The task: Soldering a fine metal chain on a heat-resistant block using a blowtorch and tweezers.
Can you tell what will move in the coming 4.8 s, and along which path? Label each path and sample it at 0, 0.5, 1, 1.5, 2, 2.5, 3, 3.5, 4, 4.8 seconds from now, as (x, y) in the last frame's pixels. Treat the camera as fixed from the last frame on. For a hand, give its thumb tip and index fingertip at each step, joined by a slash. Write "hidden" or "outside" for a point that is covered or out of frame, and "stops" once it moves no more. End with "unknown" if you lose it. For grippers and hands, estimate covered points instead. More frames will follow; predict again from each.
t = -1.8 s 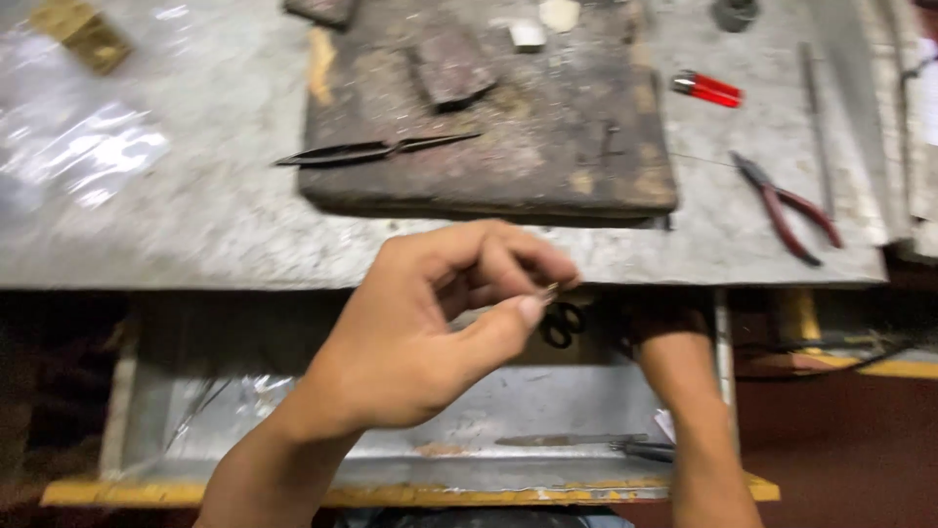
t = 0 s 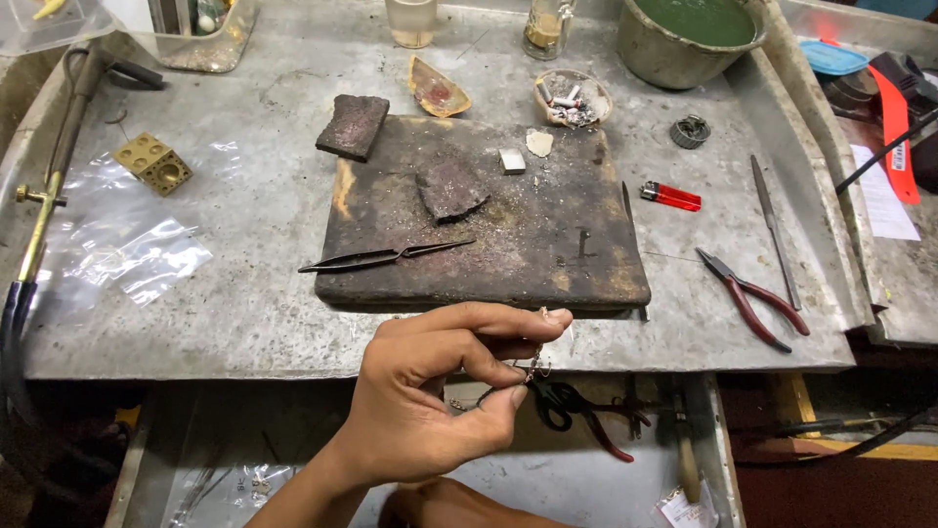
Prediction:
fine metal chain: (535, 361) (563, 359) (616, 377) (614, 397) (613, 400) (608, 407) (608, 404) (610, 405) (617, 406) (622, 412)
left hand: (524, 388)/(506, 395) (552, 381)/(530, 391) (599, 404)/(573, 409) (613, 406)/(586, 411) (610, 400)/(584, 409) (614, 406)/(599, 407) (613, 400)/(603, 405) (619, 402)/(608, 403) (624, 402)/(612, 408) (630, 413)/(622, 414)

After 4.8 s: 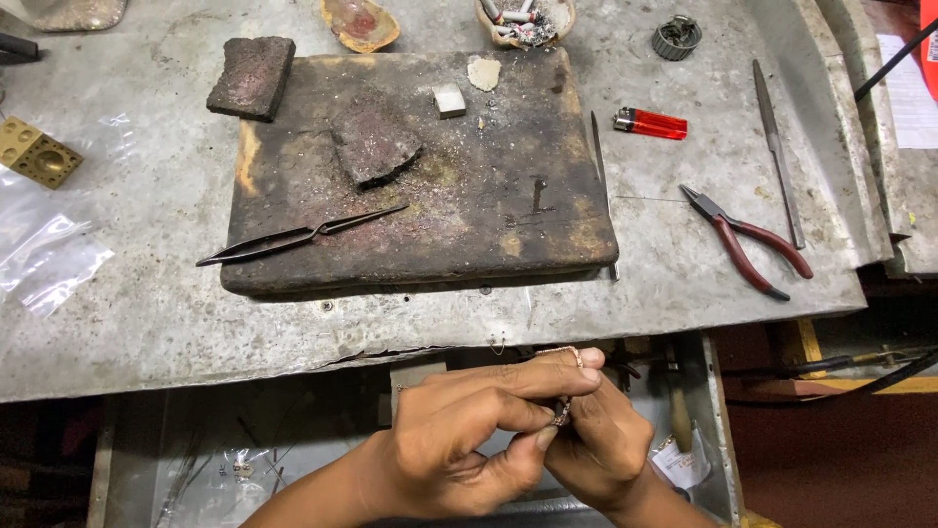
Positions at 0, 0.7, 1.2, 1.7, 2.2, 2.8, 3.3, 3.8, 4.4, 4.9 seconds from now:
fine metal chain: (563, 409) (561, 405) (541, 405) (526, 441) (463, 423) (399, 173) (386, 157) (387, 187) (421, 180) (418, 168)
left hand: (545, 434)/(541, 431) (540, 432)/(540, 428) (511, 419)/(516, 419) (507, 448)/(514, 446) (414, 458)/(423, 445) (280, 211)/(286, 216) (259, 157)/(264, 152) (237, 206)/(244, 196) (255, 207)/(307, 173) (288, 180)/(312, 178)
right hand: (536, 418)/(565, 374) (547, 403)/(544, 416) (536, 452)/(504, 420) (579, 485)/(578, 431) (492, 438)/(494, 404) (443, 168)/(418, 165) (426, 170)/(406, 148) (436, 195)/(414, 175) (483, 189)/(436, 176) (474, 169)/(436, 163)

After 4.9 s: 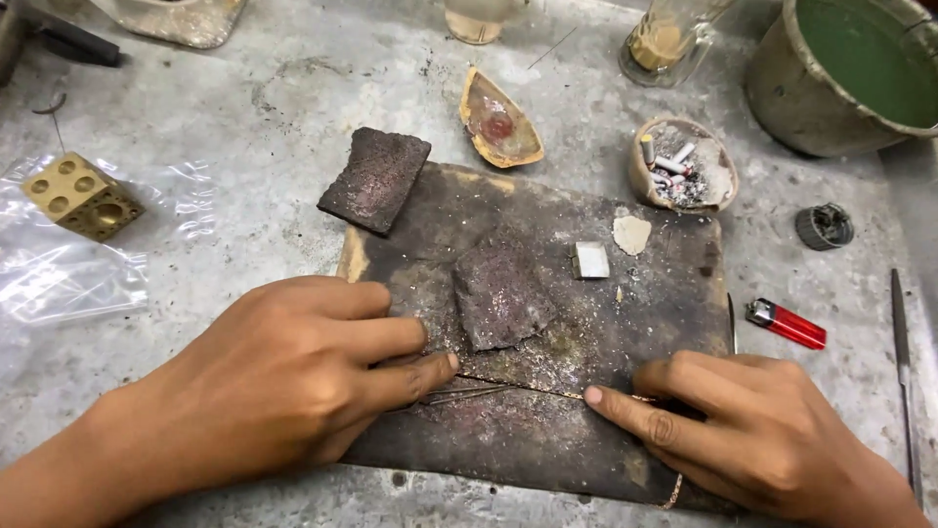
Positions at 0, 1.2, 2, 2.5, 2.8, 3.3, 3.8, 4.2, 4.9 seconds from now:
fine metal chain: (575, 395) (558, 383) (564, 389) (564, 389) (564, 389) (564, 389) (564, 389) (564, 389) (555, 387)
straight steel tweezers: (731, 330) (731, 330) (731, 330) (748, 366) (750, 371) (788, 349) outside (832, 330) (718, 383)
left hand: (415, 373)/(441, 368) (397, 411)/(422, 370) (407, 414)/(385, 404) (372, 453)/(302, 415) (362, 447)/(305, 413) (365, 448)/(320, 413) (385, 444)/(403, 372) (395, 476)/(429, 367) (401, 460)/(439, 365)
right hand: (647, 423)/(594, 388) (723, 405)/(665, 379) (829, 315)/(820, 301) (753, 373)/(770, 358) (763, 384)/(788, 356) (784, 335)/(782, 304) outside (872, 324)/(851, 320) (726, 386)/(717, 361)

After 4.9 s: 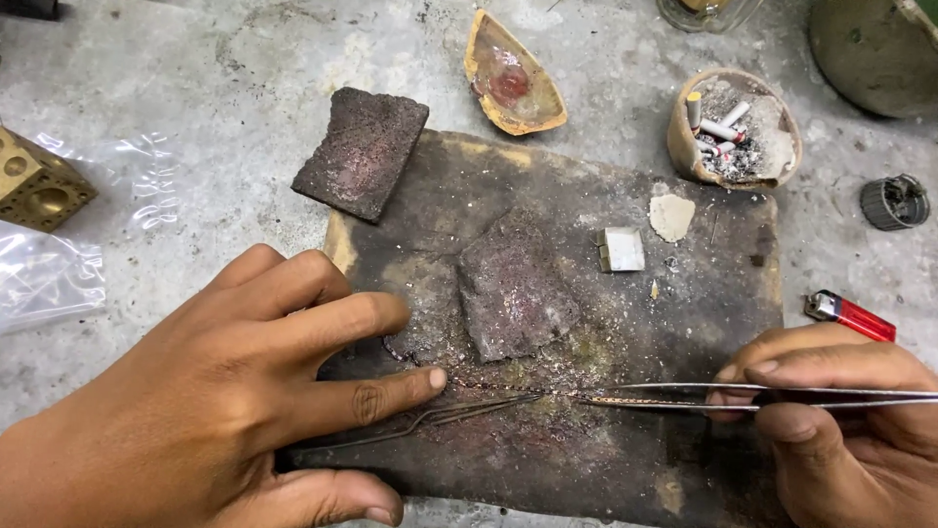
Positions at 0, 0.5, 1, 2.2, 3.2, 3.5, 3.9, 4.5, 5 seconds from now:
straight steel tweezers: (777, 397) (729, 404) (703, 397) (697, 414) (692, 471) (711, 436) (707, 397) (742, 420) hidden
left hand: (394, 508)/(441, 382) (395, 494)/(438, 388) (390, 496)/(438, 376) (389, 503)/(432, 380) (394, 493)/(427, 391) (389, 493)/(428, 392) (392, 493)/(426, 391) (371, 487)/(390, 360) outside
right hand: (797, 411)/(781, 374) (807, 444)/(770, 406) (827, 457)/(781, 405) (820, 451)/(781, 411) outside/(744, 490) (785, 470)/(783, 431) (815, 413)/(795, 389) (831, 419)/(798, 385) outside

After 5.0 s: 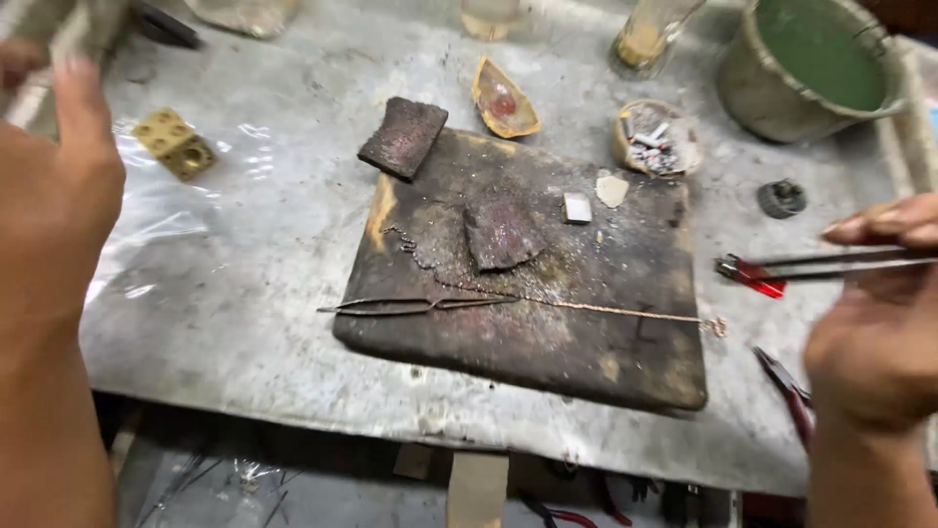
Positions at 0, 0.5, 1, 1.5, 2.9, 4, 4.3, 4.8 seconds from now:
straight steel tweezers: (843, 265) (799, 326) (768, 290) (835, 465) (672, 147) (628, 179) stops
red lighter: (752, 276) (752, 276) (746, 279) (751, 387) hidden (717, 242) stops
brass blowtorch with hose: hidden (59, 133) outside (208, 80) (250, 114) (307, 133) (306, 128) (313, 131)
left hand: (54, 74)/(21, 89) (3, 159)/(26, 165) outside (58, 36)/(97, 103) (98, 68)/(134, 84) (163, 97)/(177, 120) (157, 93)/(176, 117) (176, 91)/(199, 102)
right hand: outside/(901, 242) (799, 338)/(776, 297) (774, 311)/(767, 273) (773, 411)/(753, 321) (659, 152)/(654, 142) (629, 176)/(628, 169) (631, 177)/(628, 171) (639, 169)/(637, 166)

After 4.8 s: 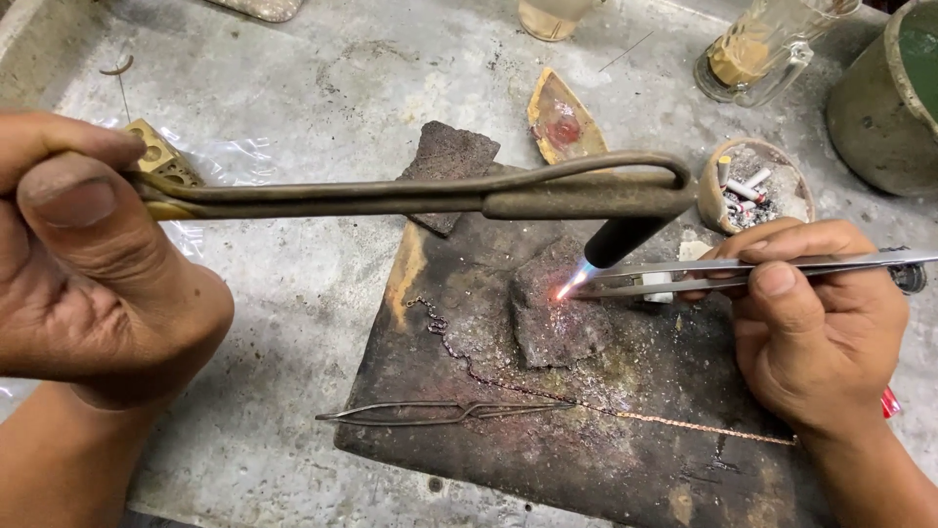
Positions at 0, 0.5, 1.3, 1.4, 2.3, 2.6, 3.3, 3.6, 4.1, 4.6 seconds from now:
left hand: (65, 169)/(131, 157) (61, 175)/(127, 170) (59, 182)/(118, 192) (54, 182)/(109, 194) (61, 175)/(121, 161) (57, 167)/(131, 155) (62, 169)/(125, 162) (60, 164)/(119, 170) (67, 166)/(132, 157) (61, 167)/(135, 155)

